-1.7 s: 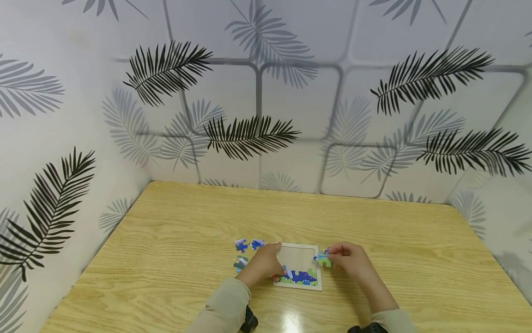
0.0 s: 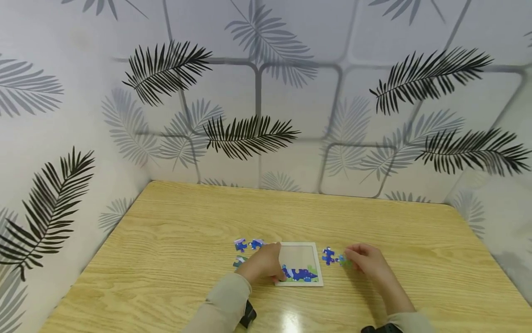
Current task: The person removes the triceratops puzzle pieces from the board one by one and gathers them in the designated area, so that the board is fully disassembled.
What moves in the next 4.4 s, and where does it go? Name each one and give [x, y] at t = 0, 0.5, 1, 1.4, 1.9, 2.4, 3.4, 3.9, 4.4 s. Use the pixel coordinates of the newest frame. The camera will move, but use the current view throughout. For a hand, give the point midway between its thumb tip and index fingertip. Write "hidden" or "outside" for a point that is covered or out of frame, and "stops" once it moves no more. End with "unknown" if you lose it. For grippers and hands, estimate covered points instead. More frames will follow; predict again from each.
blue, white and green corner puzzle piece: [288, 273] [288, 273] [284, 271] [286, 270] [286, 271] [285, 271] [287, 272] [304, 265] [356, 261]
left hand: [283, 253] [283, 255] [283, 255] [283, 262] [290, 261] [289, 264] [283, 268] [287, 261] [287, 261]
right hand: [339, 243] [301, 252] [284, 261] [285, 263] [284, 265] [284, 264] [287, 257] [305, 249] [351, 246]

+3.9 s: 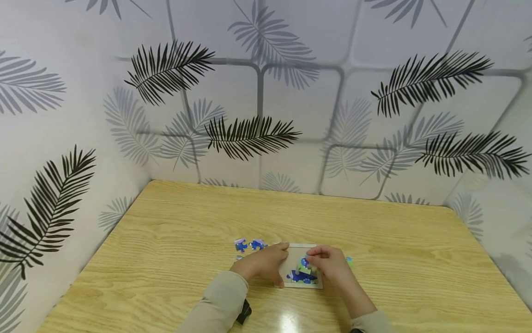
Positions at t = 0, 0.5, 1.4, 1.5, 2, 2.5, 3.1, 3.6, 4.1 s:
blue, white and green corner puzzle piece: [305, 265] [357, 262] [363, 263] stops
right hand: [305, 250] [351, 247] [358, 247] [357, 247] [336, 247] [307, 255] [300, 266] stops

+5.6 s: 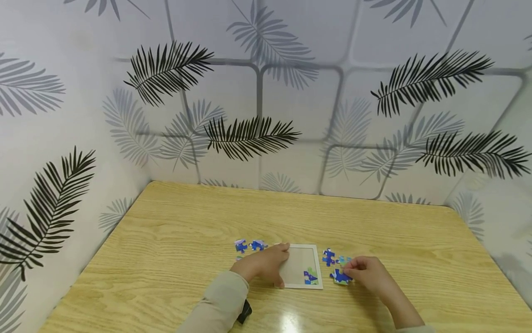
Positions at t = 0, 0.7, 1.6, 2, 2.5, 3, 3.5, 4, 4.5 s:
blue and green corner puzzle piece: [310, 277] [310, 277] [310, 277] [310, 278] [309, 277] [309, 276] [317, 275] [355, 277] [363, 284]
right hand: [339, 263] [340, 262] [310, 263] [307, 265] [307, 267] [307, 264] [317, 259] [350, 262] [359, 268]

